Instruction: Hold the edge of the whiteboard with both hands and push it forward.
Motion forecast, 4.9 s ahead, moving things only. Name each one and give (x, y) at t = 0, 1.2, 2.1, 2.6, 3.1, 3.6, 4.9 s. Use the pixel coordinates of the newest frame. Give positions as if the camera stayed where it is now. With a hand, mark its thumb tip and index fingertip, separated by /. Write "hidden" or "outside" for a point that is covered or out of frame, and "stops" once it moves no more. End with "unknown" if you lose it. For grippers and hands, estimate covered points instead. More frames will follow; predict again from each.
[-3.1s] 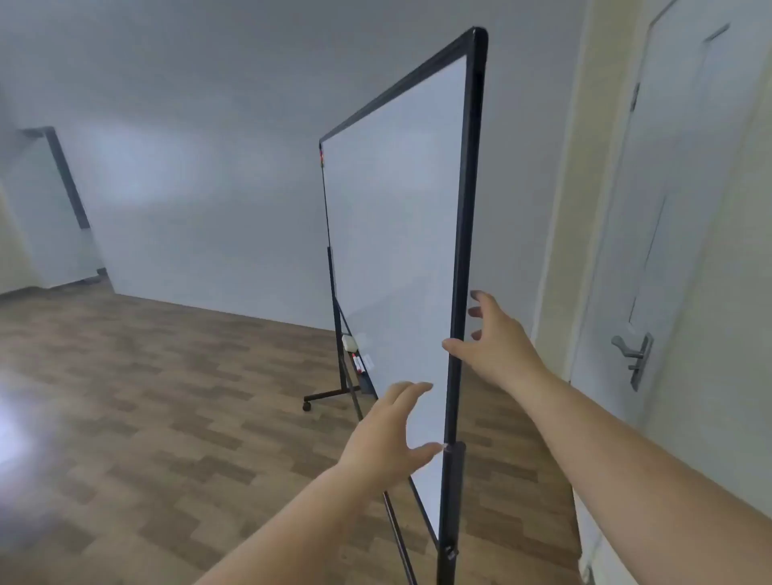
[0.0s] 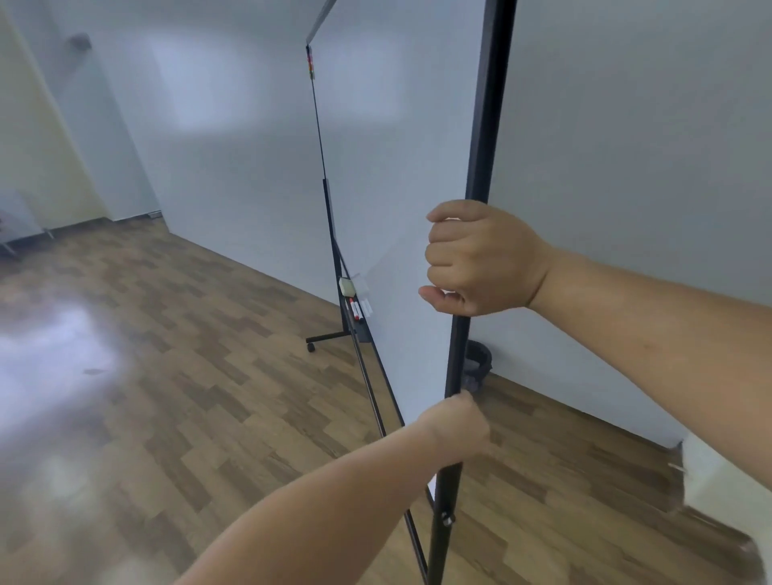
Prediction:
black-framed whiteboard on wheeled stand: (392, 229) (349, 176) (296, 159) (260, 152) (234, 150) (201, 142) (155, 137)
left hand: (424, 457)/(430, 446) (406, 265)/(366, 248) (337, 228)/(315, 206) (294, 212)/(276, 194) (263, 203)/(251, 193) (232, 193)/(218, 180) (182, 175)/(170, 167)
right hand: (424, 270)/(462, 268) (369, 181)/(379, 182) (307, 156)/(317, 160) (265, 149)/(274, 152) (231, 144)/(239, 147) (202, 141)/(211, 143) (154, 131)/(162, 134)

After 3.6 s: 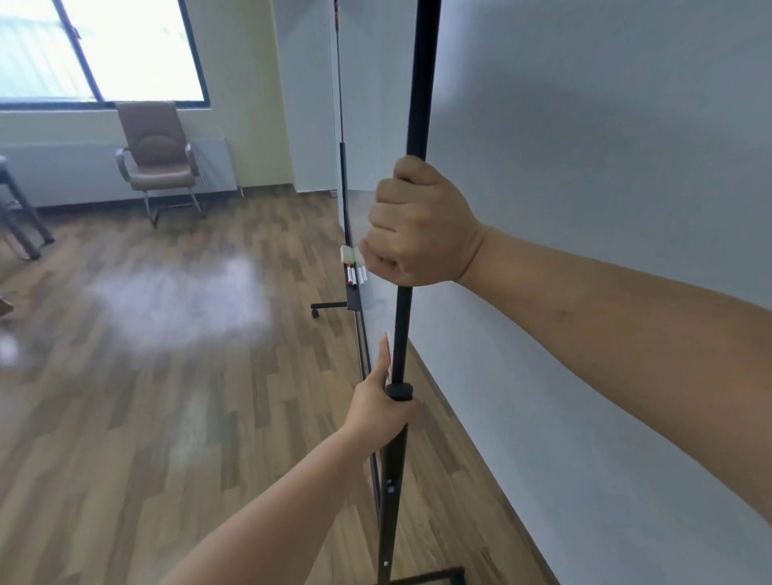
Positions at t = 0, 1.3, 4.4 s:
black-framed whiteboard on wheeled stand: (372, 199) (320, 114) (353, 276)
left hand: (413, 404)/(384, 332) (343, 201)/(330, 178) (330, 162)/(327, 155)
right hand: (368, 218)/(401, 233) (317, 104)/(330, 112) (317, 126)/(324, 132)

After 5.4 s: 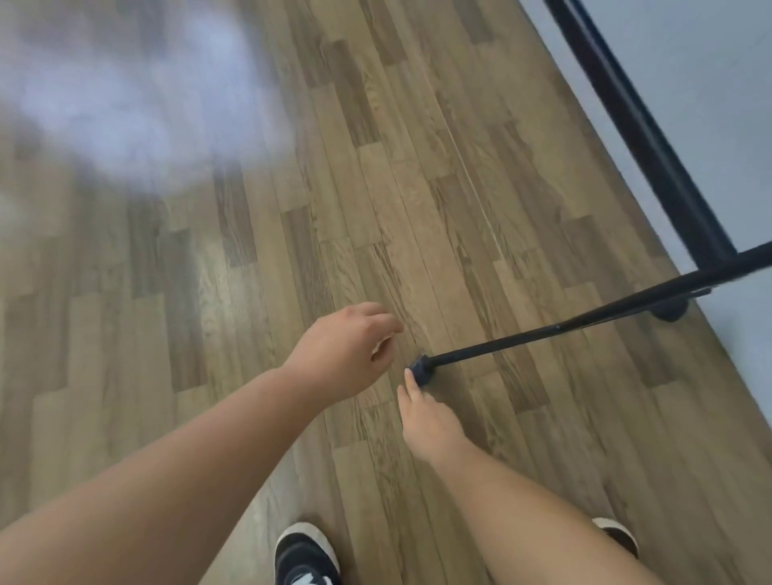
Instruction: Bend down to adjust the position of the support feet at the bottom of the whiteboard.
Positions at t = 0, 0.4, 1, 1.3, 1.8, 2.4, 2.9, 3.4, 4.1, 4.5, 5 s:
left hand: (388, 333)/(401, 327) (416, 330)/(429, 326) (550, 333)/(545, 338) (616, 344)/(612, 347) (597, 338)/(601, 343) (597, 337)/(604, 340) (538, 233)/(563, 221) unknown
right hand: (418, 412)/(403, 377) (426, 414)/(406, 376) (531, 365)/(522, 363) (657, 346)/(657, 330) (637, 332)/(667, 307) (623, 358)/(631, 349) (631, 372)/(637, 371) unknown

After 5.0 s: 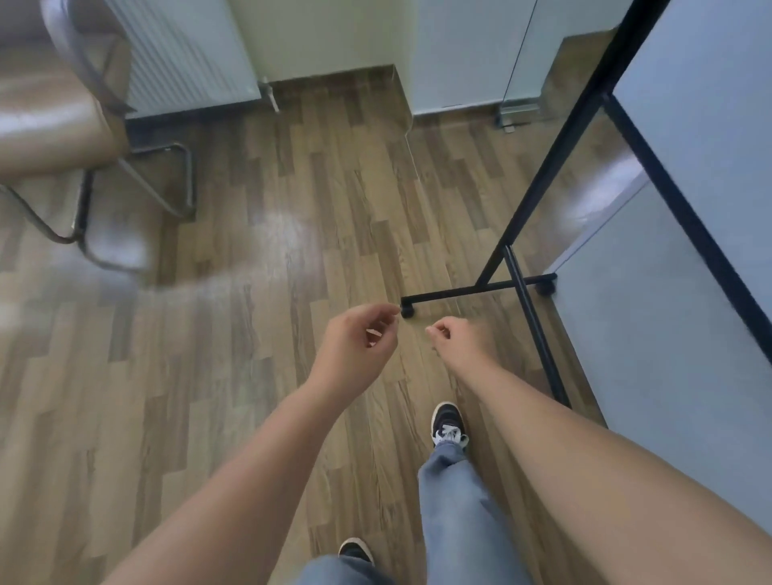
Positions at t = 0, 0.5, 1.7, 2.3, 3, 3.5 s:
left hand: (389, 326)/(399, 312) (391, 300)/(396, 294) (419, 301)/(425, 295) (453, 313)/(462, 303) (446, 313)/(455, 303) (446, 314)/(455, 303)
right hand: (427, 325)/(428, 334) (408, 312)/(410, 322) (414, 314)/(416, 319) (520, 301)/(537, 295) (528, 295)/(544, 289) (515, 297)/(540, 294)

